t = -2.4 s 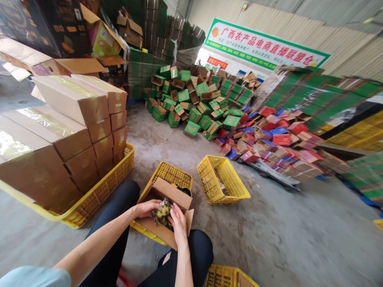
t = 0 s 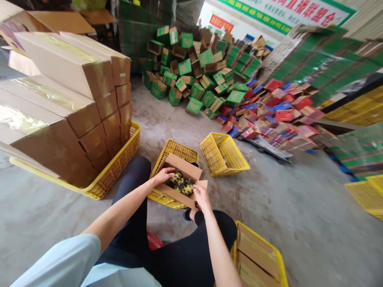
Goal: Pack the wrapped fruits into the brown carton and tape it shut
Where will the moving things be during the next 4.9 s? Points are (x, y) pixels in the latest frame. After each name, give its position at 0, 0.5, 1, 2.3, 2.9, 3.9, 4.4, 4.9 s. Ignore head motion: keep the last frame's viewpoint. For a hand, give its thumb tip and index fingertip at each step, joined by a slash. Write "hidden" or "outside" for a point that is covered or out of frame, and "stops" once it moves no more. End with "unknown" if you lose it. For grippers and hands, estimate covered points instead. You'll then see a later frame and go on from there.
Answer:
left hand: (176, 175)/(176, 170) (179, 177)/(178, 172) (172, 171)/(172, 171) (177, 179)/(177, 170) (180, 173)/(176, 165) (174, 180)/(176, 175) (178, 182)/(181, 177) (181, 179)/(182, 181)
right hand: (193, 189)/(191, 187) (194, 187)/(191, 183) (191, 184)/(188, 180) (192, 176)/(186, 178) (180, 192)/(179, 184) (192, 186)/(189, 179) (198, 180)/(195, 180) (198, 183)/(195, 179)

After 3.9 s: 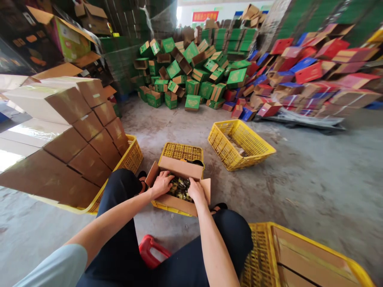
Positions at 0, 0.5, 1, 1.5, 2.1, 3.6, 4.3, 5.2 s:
left hand: (171, 184)/(174, 178) (175, 185)/(179, 179) (179, 182)/(181, 183) (173, 185)/(178, 181) (164, 181)/(167, 174) (163, 178)/(164, 178) (160, 185)/(166, 178) (162, 189)/(164, 182)
right hand: (192, 187)/(189, 179) (195, 178)/(193, 179) (197, 181)/(193, 178) (192, 184)/(191, 178) (177, 187)/(175, 183) unknown

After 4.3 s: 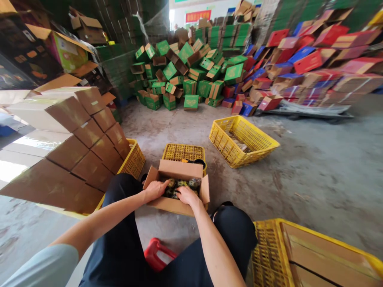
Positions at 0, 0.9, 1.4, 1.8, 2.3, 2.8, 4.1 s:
left hand: (162, 186)/(167, 179) (164, 190)/(165, 183) (164, 188)/(167, 177) (168, 187)/(168, 180) (179, 199)/(182, 186) (181, 194)/(182, 189) (166, 198)/(170, 187)
right hand: (176, 193)/(175, 191) (172, 183)/(169, 179) unknown

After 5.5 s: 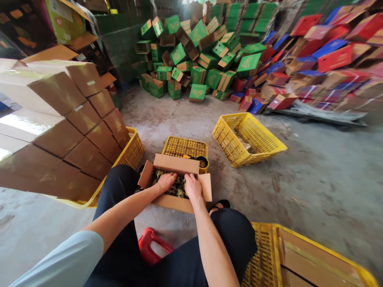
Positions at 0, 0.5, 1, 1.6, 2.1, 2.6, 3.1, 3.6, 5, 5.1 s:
left hand: (173, 181)/(175, 178) (184, 199)/(192, 185) (182, 200)/(190, 192) (186, 194)/(185, 194) (178, 178)/(179, 183) (172, 172)/(171, 176) (173, 179)/(173, 183) (179, 197)/(183, 195) (171, 185)/(177, 181) (164, 181)/(169, 176)
right hand: (189, 182)/(185, 179) (195, 176)/(198, 177) (195, 180)/(195, 180) (200, 179)/(196, 174) (198, 194)/(191, 195) (182, 194)/(183, 191) (189, 182)/(187, 183) (197, 179)/(195, 181) (185, 186)/(185, 185) (185, 185)/(185, 184)

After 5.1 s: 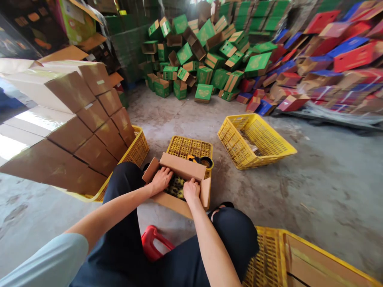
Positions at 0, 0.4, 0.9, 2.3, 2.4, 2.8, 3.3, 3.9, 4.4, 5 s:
left hand: (168, 180)/(173, 176) (163, 182)/(167, 175) (160, 180)/(166, 173) (174, 192)/(179, 183) (172, 190)/(176, 182) (152, 179)/(152, 165) (171, 201)/(171, 196) (175, 185)/(176, 180) (170, 180)/(172, 175) (166, 179)/(169, 180)
right hand: (188, 185)/(189, 184) (183, 192)/(185, 181) unknown

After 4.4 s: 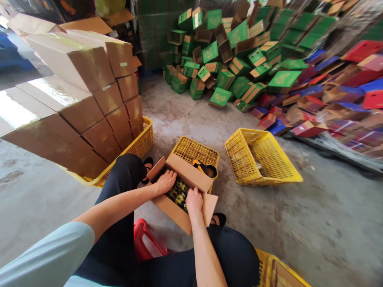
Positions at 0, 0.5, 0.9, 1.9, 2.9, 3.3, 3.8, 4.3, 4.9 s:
open brown carton: (183, 192) (179, 194) (179, 194) (184, 193) (186, 189) (187, 188) stops
left hand: (172, 181)/(175, 177) (168, 180)/(171, 181) (169, 185)/(171, 183) (157, 180)/(158, 185) (162, 177)/(163, 177) (160, 177)/(164, 173) (162, 178)/(166, 173) (163, 179)/(167, 175) (163, 180)/(167, 177)
right hand: (193, 194)/(190, 193) (193, 193)/(190, 193) (190, 195)/(189, 192) (209, 210)/(213, 206) (210, 213)/(213, 218) stops

